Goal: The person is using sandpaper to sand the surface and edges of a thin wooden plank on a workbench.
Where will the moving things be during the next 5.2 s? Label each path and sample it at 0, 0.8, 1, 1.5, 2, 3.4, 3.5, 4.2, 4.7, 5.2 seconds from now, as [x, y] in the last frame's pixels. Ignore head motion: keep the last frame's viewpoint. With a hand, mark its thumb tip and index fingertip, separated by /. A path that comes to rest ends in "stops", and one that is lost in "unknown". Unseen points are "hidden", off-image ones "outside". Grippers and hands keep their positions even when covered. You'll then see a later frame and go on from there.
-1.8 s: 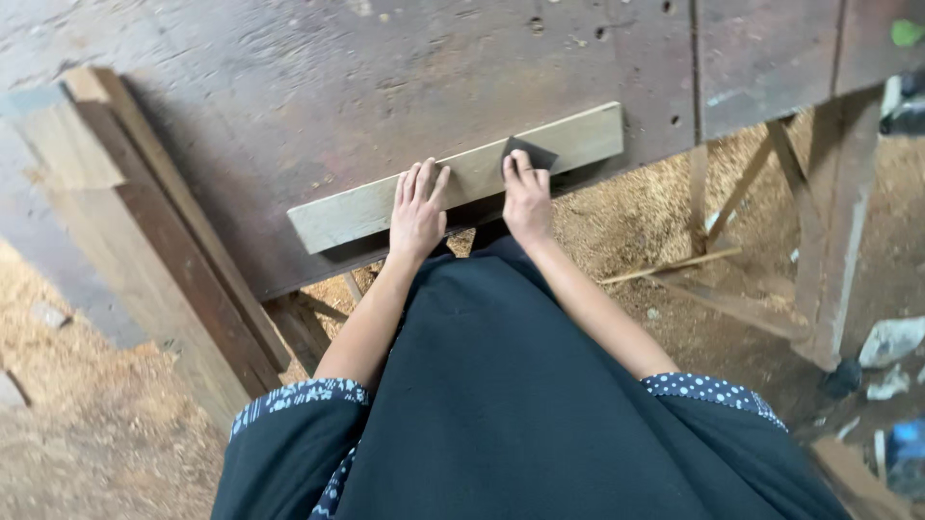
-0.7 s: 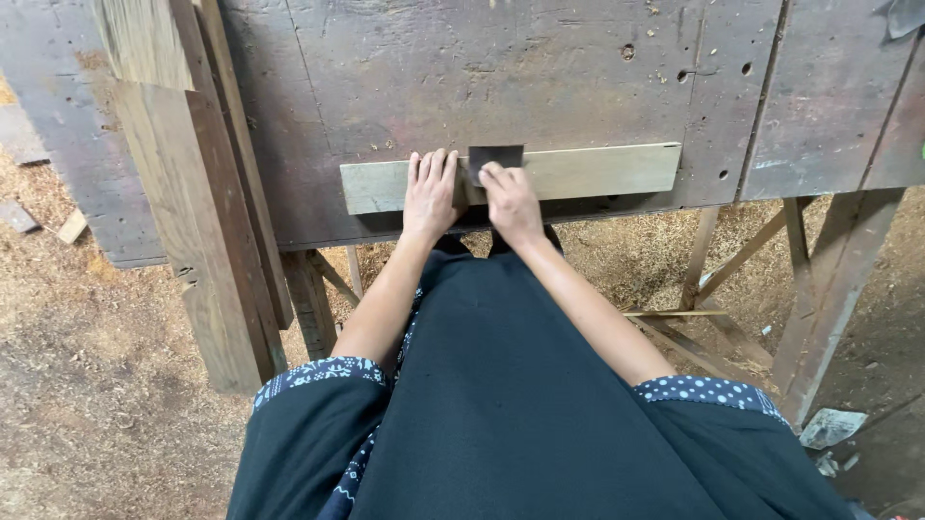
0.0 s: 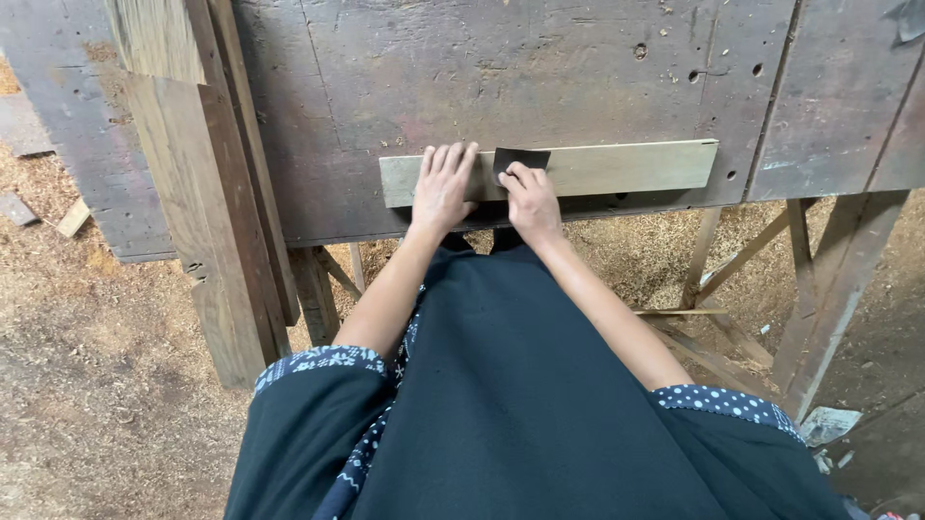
thin light wooden plank: [551, 172] [607, 178] [600, 175] [598, 175] [598, 170] [611, 174] stops
dark sandpaper square: [520, 166] [528, 174] [545, 165] [503, 168] [524, 164] [546, 171] [503, 171] [505, 177] [544, 177] [502, 188]
left hand: [466, 205]/[467, 145] [469, 212]/[474, 155] [465, 208]/[468, 151] [445, 199]/[454, 151] [461, 210]/[459, 155] [465, 203]/[466, 147] stops
right hand: [512, 190]/[506, 178] [515, 195]/[512, 187] [529, 182]/[525, 171] [496, 189]/[490, 173] [516, 196]/[512, 187] [528, 191]/[518, 165] [507, 199]/[491, 174] [503, 207]/[487, 184] [531, 202]/[520, 178] [507, 214]/[493, 196]

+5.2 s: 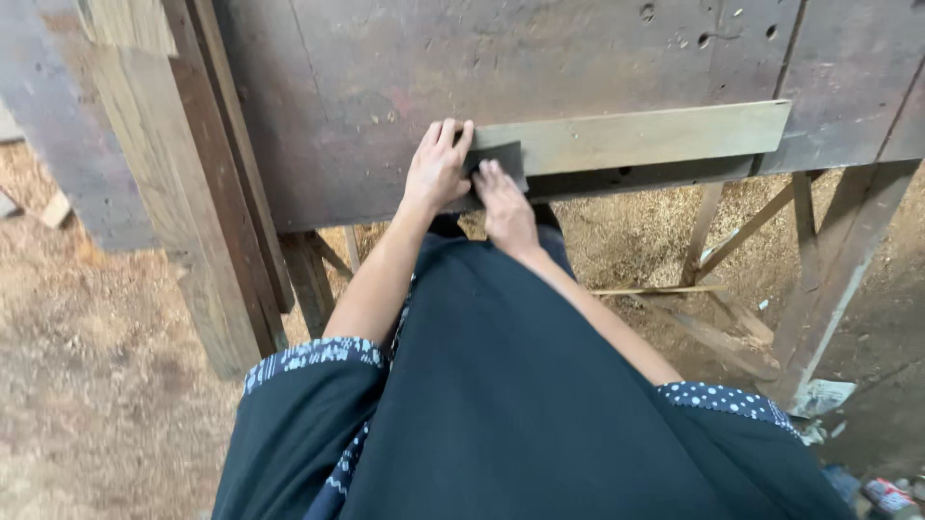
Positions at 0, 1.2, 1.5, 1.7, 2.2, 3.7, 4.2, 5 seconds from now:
thin light wooden plank: [613, 142] [604, 141] [607, 144] [600, 148] [606, 145] [601, 140] [604, 138] [619, 122]
dark sandpaper square: [496, 165] [510, 148] [510, 148] [585, 139] [518, 156] [511, 140] [495, 155] [502, 132]
left hand: [463, 181]/[468, 121] [454, 185]/[456, 126] [453, 186]/[457, 124] [462, 193]/[460, 124] [463, 190]/[465, 127] [453, 194]/[445, 125] [455, 181]/[461, 133] [444, 165]/[461, 135]
right hand: [501, 192]/[487, 173] [502, 177]/[492, 161] [492, 167]/[489, 148] [551, 145]/[550, 125] [508, 177]/[505, 155] [505, 169]/[487, 152] [488, 185]/[480, 151] [486, 162]/[485, 137]

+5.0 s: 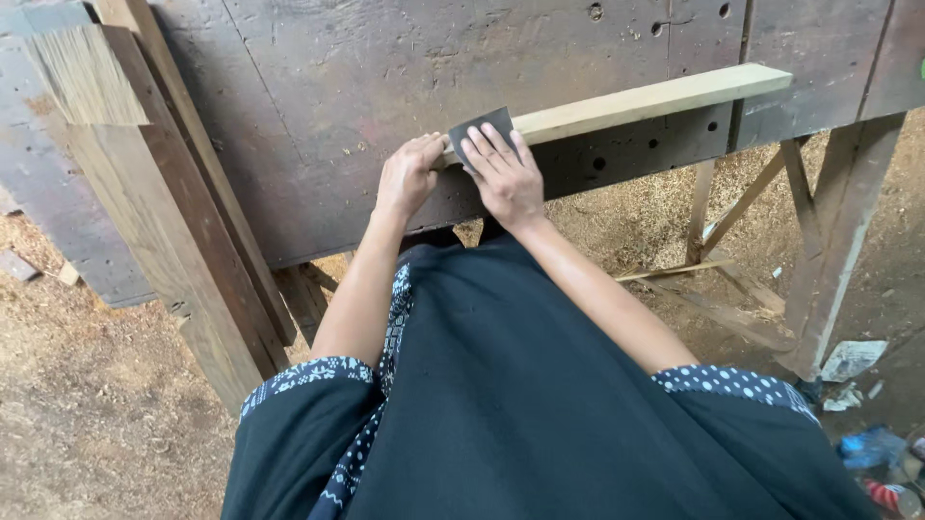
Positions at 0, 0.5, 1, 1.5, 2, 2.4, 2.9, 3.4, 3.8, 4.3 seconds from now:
thin light wooden plank: [600, 113] [599, 107] [599, 112] [579, 125] [553, 131] [554, 134] [508, 145] [499, 149] [477, 151] [483, 156]
dark sandpaper square: [483, 136] [561, 114] [525, 118] [507, 136] [507, 139] [535, 138] [519, 133] [518, 133] [531, 126] [519, 142]
left hand: [431, 173]/[443, 142] [426, 170]/[441, 139] [430, 171]/[443, 137] [428, 169]/[439, 145] [450, 160]/[456, 142] [453, 165]/[458, 143] [445, 165]/[456, 147] [450, 169]/[459, 148] [467, 163]/[469, 144] [470, 169]/[468, 153]
right hand: [470, 167]/[466, 142] [544, 125]/[542, 112] [499, 152]/[501, 128] [491, 169]/[488, 141] [493, 169]/[490, 145] [520, 165]/[516, 146] [497, 158]/[494, 133] [497, 167]/[494, 137] [504, 156]/[505, 129] [505, 166]/[502, 148]

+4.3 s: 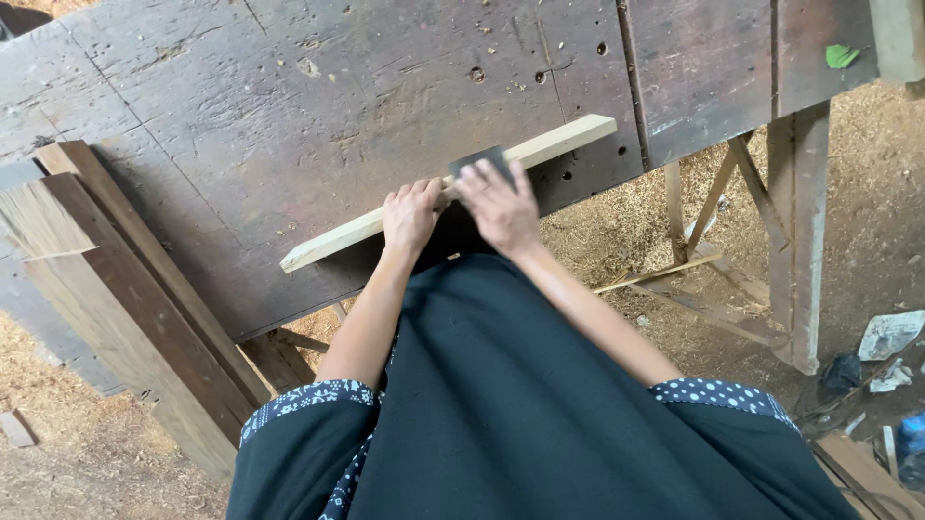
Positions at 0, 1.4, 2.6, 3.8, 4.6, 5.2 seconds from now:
thin light wooden plank: [451, 188] [490, 166] [500, 186] [469, 194] [450, 203] [495, 178]
dark sandpaper square: [478, 170] [469, 160] [492, 178] [485, 190] [536, 172] [502, 178]
left hand: [442, 203]/[437, 188] [388, 226]/[382, 211] [413, 264]/[391, 205] [431, 249]/[438, 200] [445, 232]/[457, 191] [448, 231]/[443, 178]
right hand: [470, 195]/[464, 179] [467, 189]/[453, 181] [479, 205]/[474, 193] [485, 217]/[477, 194] [512, 193]/[513, 170] [500, 204]/[492, 183]

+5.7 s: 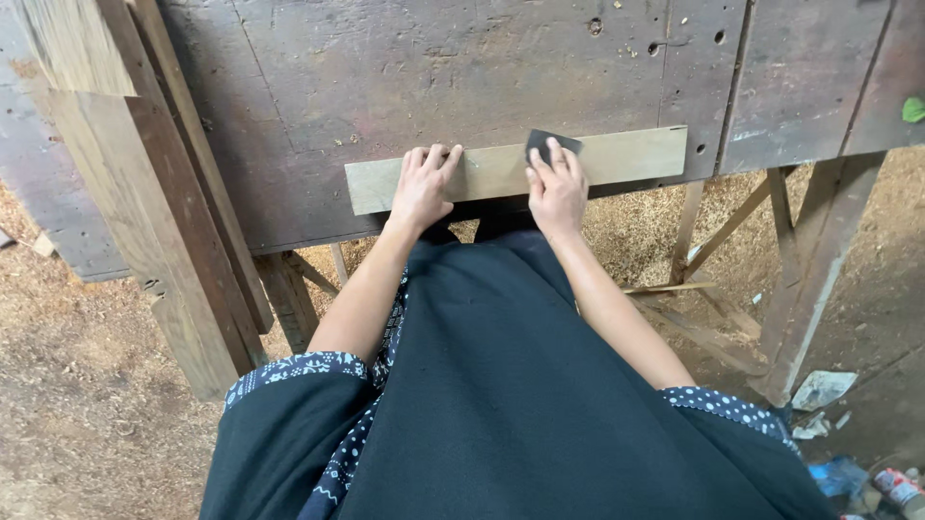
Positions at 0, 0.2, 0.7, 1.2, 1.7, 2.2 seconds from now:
dark sandpaper square: [551, 149] [497, 169] [521, 152] [442, 176] [448, 162] [459, 164]
left hand: [443, 203]/[459, 147] [447, 200]/[465, 146] [446, 207]/[441, 143] [418, 208]/[402, 170] [409, 205]/[399, 174] [410, 204]/[399, 170]
right hand: [523, 175]/[527, 156] [486, 189]/[483, 170] [500, 178]/[496, 156] [456, 204]/[438, 185] [449, 199]/[431, 178] [468, 196]/[447, 176]

